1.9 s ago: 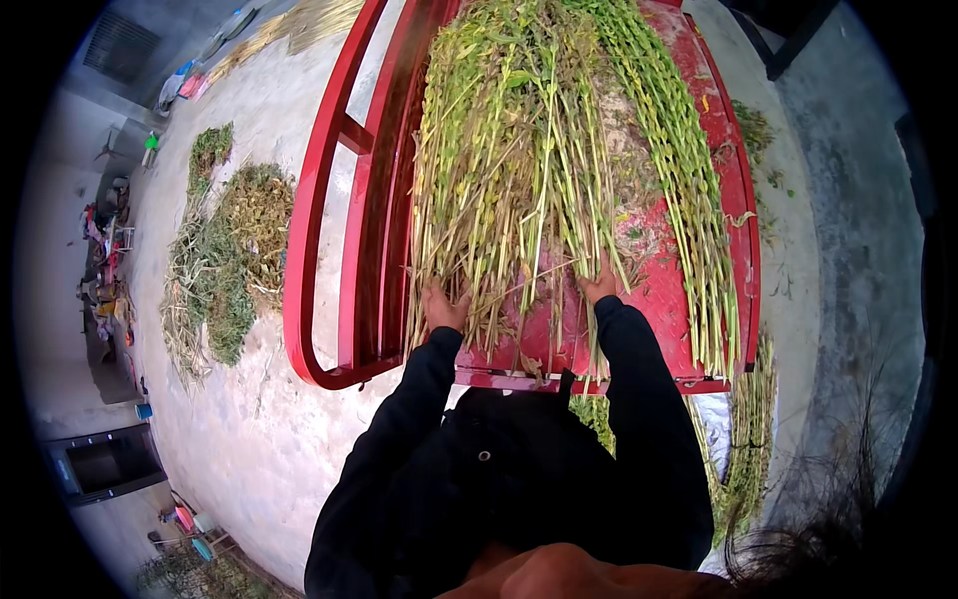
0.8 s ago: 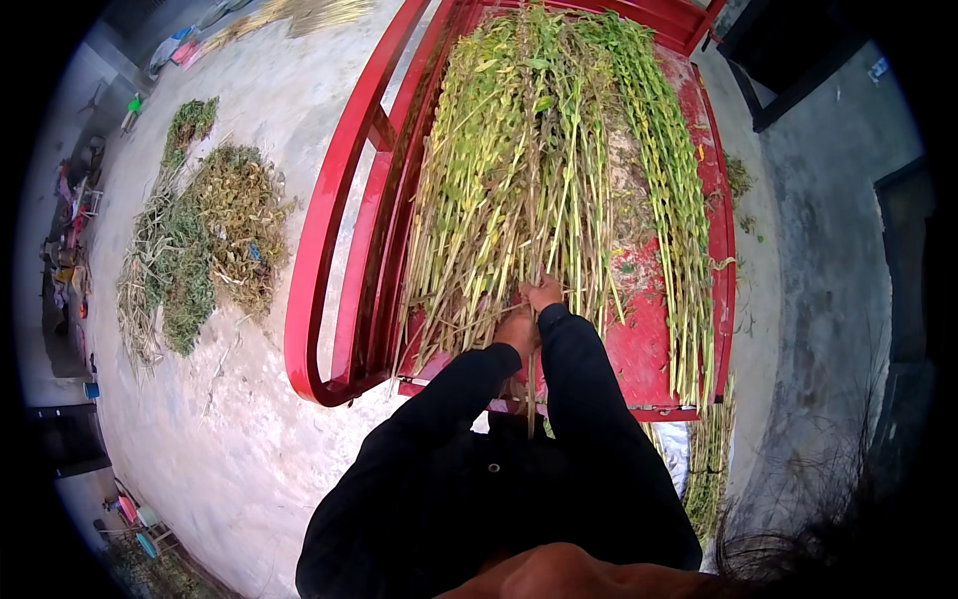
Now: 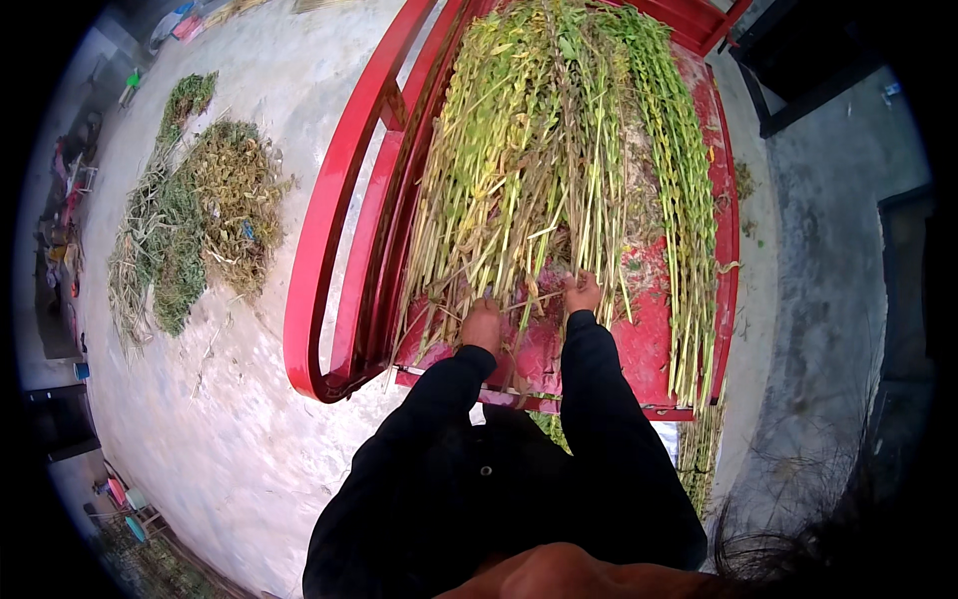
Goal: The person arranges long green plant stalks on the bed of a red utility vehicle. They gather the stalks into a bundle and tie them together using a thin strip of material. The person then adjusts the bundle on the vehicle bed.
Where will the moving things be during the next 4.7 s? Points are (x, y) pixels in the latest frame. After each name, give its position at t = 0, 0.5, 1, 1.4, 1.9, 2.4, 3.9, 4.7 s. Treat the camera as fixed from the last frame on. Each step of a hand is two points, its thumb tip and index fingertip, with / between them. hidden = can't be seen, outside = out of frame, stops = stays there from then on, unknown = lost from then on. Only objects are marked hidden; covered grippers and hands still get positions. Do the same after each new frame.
sesame stalk with yellow pods: hidden (511, 173) (504, 182) (517, 162) (515, 164) (552, 174) (827, 287) (675, 219)
left hand: (492, 314)/(490, 308) (502, 318)/(494, 302) (468, 318)/(469, 322) (513, 326)/(498, 320) (500, 320)/(504, 331) (578, 367)/(572, 364) (494, 331)/(490, 336) (457, 398)/(449, 398)
right hand: (565, 276)/(580, 269) (549, 282)/(551, 253) (564, 281)/(570, 251) (512, 216)/(521, 191) (558, 261)/(560, 241) (577, 279)/(563, 268) (740, 491)/(768, 473) (681, 339)/(688, 342)

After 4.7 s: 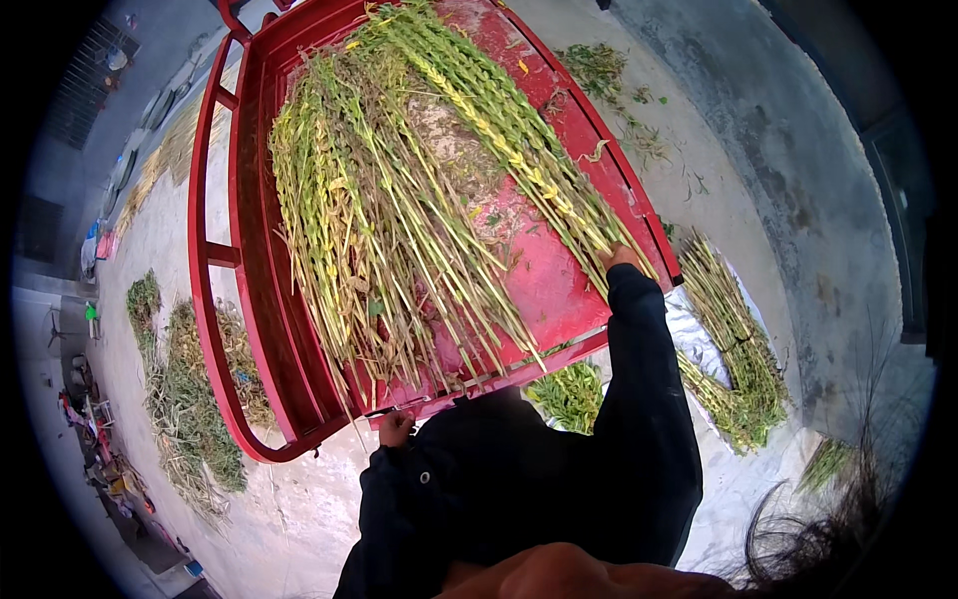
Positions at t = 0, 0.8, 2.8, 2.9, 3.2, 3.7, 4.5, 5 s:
sesame stalk with yellow pods: (506, 153) (542, 143) (557, 176) (557, 176) hidden hidden hidden hidden
pair of yellow stalks with dry leaves: hidden hidden hidden hidden hidden hidden (339, 230) (310, 234)
left hand: (412, 415)/(409, 417) (410, 405)/(405, 403) (407, 394)/(403, 395) (400, 391)/(395, 390) (381, 373)/(377, 371) (392, 362)/(382, 345) (392, 332)/(401, 335) (357, 352)/(366, 341)
right hand: (598, 251)/(612, 248) (607, 271)/(621, 262) (575, 358)/(577, 358) (562, 354)/(563, 354) (423, 341)/(419, 334) (422, 309)/(408, 295) (395, 291)/(400, 291) (398, 268)/(388, 273)

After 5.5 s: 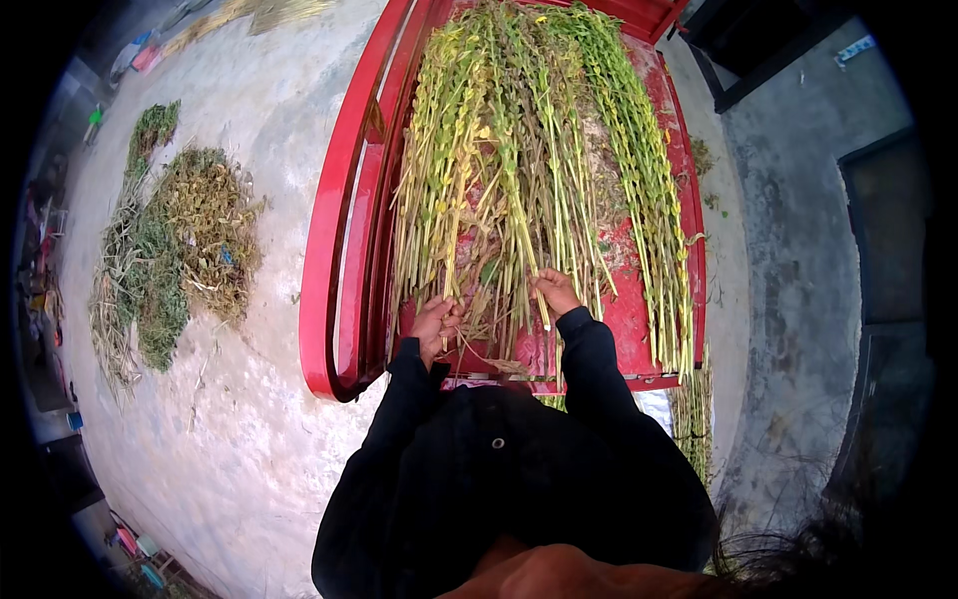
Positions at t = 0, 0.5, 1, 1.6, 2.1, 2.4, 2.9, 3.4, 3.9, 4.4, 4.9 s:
pair of yellow stalks with dry leaves: (464, 172) (463, 184) (458, 179) (486, 193) (471, 184) (478, 202) (482, 197) (480, 208) (456, 203) (399, 199) (336, 109)
left hand: (453, 299)/(454, 302) (432, 319)/(434, 318) (445, 317)/(448, 319) (446, 307)/(458, 309) (453, 324)/(464, 312) (467, 329)/(466, 328) (440, 351)/(432, 346) (418, 406)/(419, 398) (363, 428)/(374, 414) (364, 527)/(362, 490) outside
right hand: (534, 277)/(533, 278) (507, 282)/(517, 263) (492, 275)/(497, 277) (531, 258)/(555, 233) (473, 263)/(475, 252) (464, 305)/(468, 301) (540, 283)/(552, 268) (484, 193)/(477, 167) (503, 238)/(513, 217) (423, 185)/(406, 192) (559, 186)/(450, 221)

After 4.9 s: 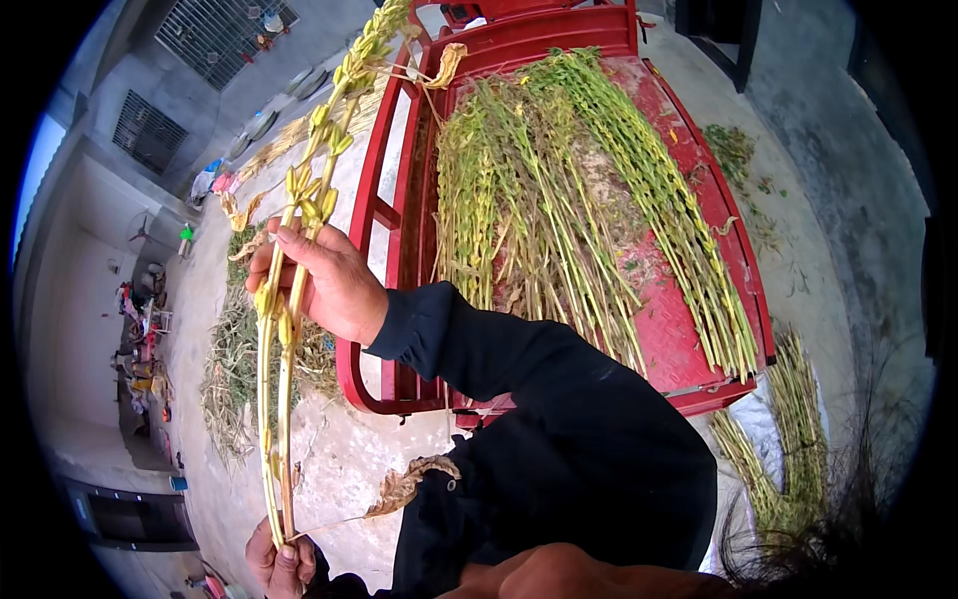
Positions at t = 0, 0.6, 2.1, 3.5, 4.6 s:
pair of yellow stalks with dry leaves: (302, 217) (506, 211) (526, 225) (527, 220) (667, 200)
left hand: (277, 539)/(282, 514) (476, 374)/(482, 371) (545, 358)/(545, 350) (514, 353)/(518, 363) (480, 384)/(482, 392)
right hand: (293, 222)/(278, 241) (529, 283)/(527, 292) (560, 343)/(561, 346) (583, 337)/(584, 346) (710, 312)/(716, 314)

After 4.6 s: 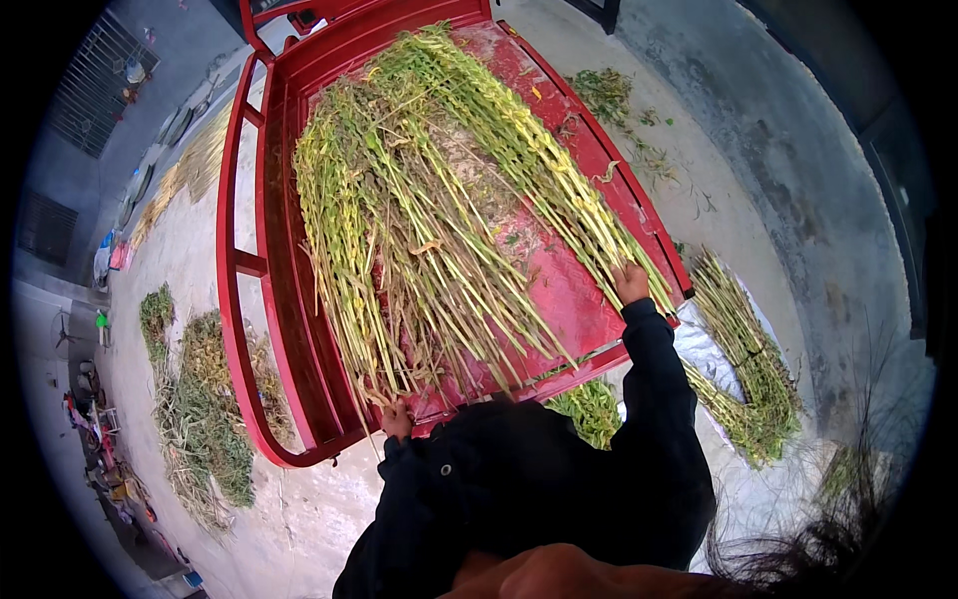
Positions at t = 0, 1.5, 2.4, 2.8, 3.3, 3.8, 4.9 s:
thick stalk with green pods: hidden hidden (353, 249) (359, 255) (386, 224) (384, 215) (402, 217)
left hand: (398, 397)/(403, 405) (371, 390)/(381, 395) (376, 385)/(382, 385) (388, 389)/(394, 387) (390, 368)/(367, 362) (392, 360)/(394, 363) (321, 267)/(308, 253)
right hand: (612, 267)/(619, 267) (547, 335)/(549, 333) (405, 344)/(411, 332) (404, 340)/(414, 344) (438, 296)/(448, 306) (487, 359)/(494, 362) (559, 417)/(571, 418)

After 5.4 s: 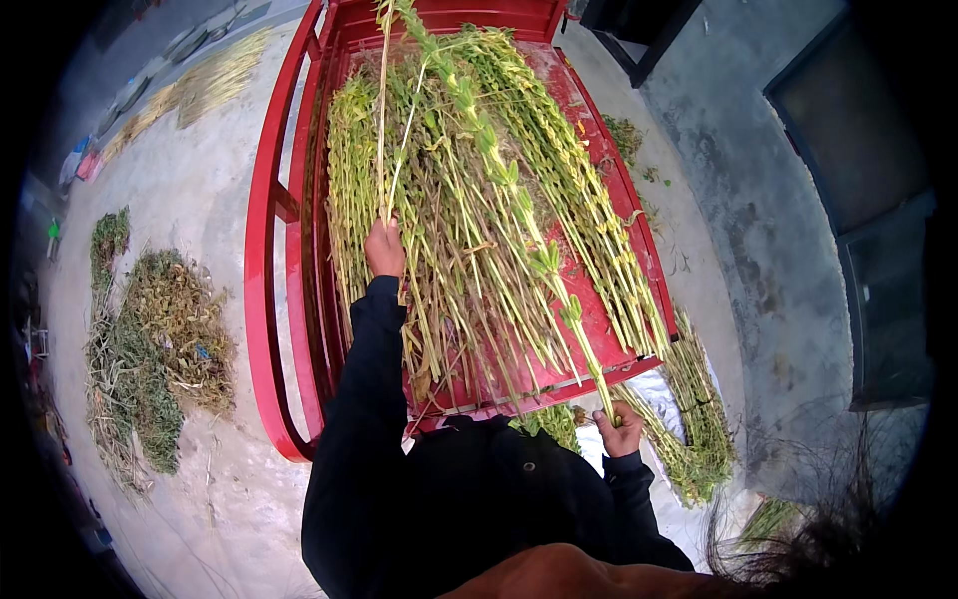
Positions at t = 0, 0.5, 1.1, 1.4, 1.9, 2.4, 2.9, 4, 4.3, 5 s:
thick stalk with green pods: (521, 207) (545, 180) (595, 193) (597, 204) (591, 215) (595, 218) (595, 198) hidden hidden hidden
thin bare pale stalk: (383, 112) (363, 149) hidden hidden hidden hidden hidden hidden hidden hidden
sesame stalk with yellow pods: hidden hidden hidden hidden hidden hidden (377, 251) (409, 215) (457, 203) (455, 210)
left hand: (387, 221)/(386, 227) (411, 283)/(415, 288) (443, 341)/(424, 327) (426, 396)/(416, 394) (440, 380)/(434, 379) (447, 381)/(440, 378) (426, 378)/(417, 376) (381, 360)/(390, 369) (376, 367)/(385, 376) (386, 366)/(393, 374)
right hand: (595, 410)/(599, 413) (595, 339)/(597, 345) (637, 309)/(643, 305) (638, 314)/(645, 309) (626, 335)/(642, 324) (647, 347)/(651, 348) (572, 367)/(575, 367) (449, 314)/(446, 301) (483, 300)/(477, 279) (495, 356)/(495, 327)

